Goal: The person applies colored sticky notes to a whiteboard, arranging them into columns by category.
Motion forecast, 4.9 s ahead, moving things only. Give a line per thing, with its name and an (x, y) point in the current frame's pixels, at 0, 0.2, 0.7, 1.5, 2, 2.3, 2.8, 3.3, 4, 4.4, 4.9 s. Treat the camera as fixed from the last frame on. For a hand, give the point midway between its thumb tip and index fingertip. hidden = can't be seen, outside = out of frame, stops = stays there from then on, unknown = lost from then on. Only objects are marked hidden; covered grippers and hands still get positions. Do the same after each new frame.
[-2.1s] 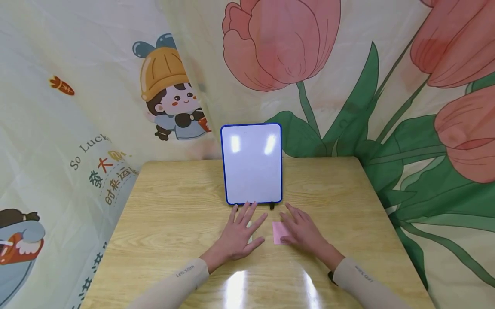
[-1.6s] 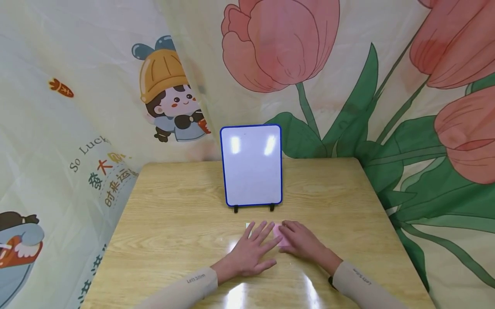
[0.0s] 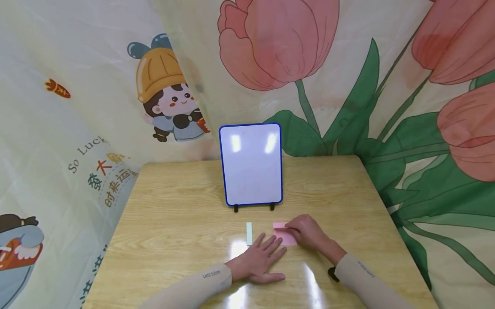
pink square sticky note: (283, 227) (284, 226) (284, 223) (284, 218) (288, 203) (279, 195) (264, 176) (251, 163) (236, 148) (233, 150) (233, 153)
right hand: (284, 230) (286, 226) (287, 220) (287, 213) (292, 203) (286, 196) (271, 179) (259, 166) (242, 151) (237, 153) (236, 159)

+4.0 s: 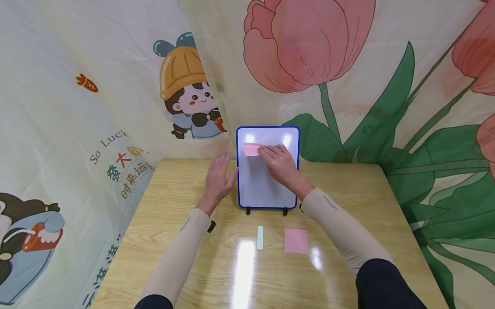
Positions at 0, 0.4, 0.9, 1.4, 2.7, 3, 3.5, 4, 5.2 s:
pink square sticky note: (254, 149) (250, 151) (251, 154) stops
left hand: (232, 160) (234, 151) (239, 150) (241, 151) (243, 155) stops
right hand: (259, 153) (254, 155) (253, 161) (253, 163) (253, 164) (252, 164) (250, 164) (247, 157) (254, 159)

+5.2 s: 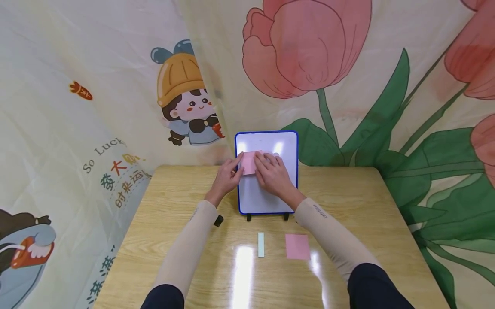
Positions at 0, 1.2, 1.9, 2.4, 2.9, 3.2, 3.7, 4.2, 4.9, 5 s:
left hand: (243, 160) (236, 165) (247, 210) (257, 230) (282, 259) (291, 270) (297, 275) (297, 278) (297, 283) (298, 285)
right hand: (253, 164) (282, 182) (302, 210) (298, 232) (293, 247) stops

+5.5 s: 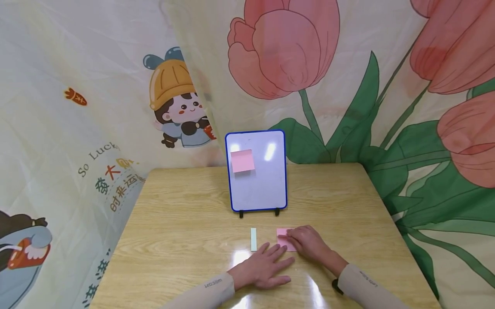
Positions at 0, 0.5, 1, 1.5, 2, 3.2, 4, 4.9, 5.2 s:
pink square sticky note: (285, 233) (287, 233) (288, 228) (289, 227) (289, 224) (290, 207) (267, 187) (243, 181) (242, 183)
right hand: (286, 238) (289, 233) (290, 226) (290, 223) (291, 219) (295, 207) (274, 191) (249, 185) (247, 187)

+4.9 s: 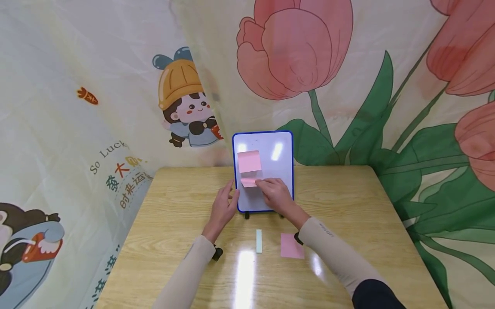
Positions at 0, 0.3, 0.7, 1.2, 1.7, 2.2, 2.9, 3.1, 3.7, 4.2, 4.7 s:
left hand: (234, 185) (235, 184) (235, 182) (235, 182) (237, 178) (236, 172) stops
right hand: (256, 186) (253, 188) (253, 190) (252, 192) (251, 193) (251, 193) (251, 194) (248, 195) (243, 191) (247, 190) (256, 190)

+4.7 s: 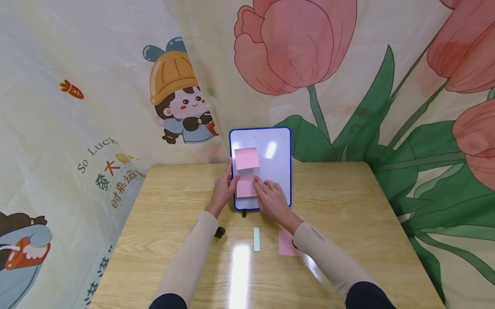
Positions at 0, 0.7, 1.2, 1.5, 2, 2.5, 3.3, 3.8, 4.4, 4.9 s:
left hand: (233, 167) (232, 167) (232, 167) (233, 167) (233, 167) (231, 168) (224, 195) (230, 217) (238, 231) (244, 241)
right hand: (253, 188) (243, 191) (250, 191) unknown

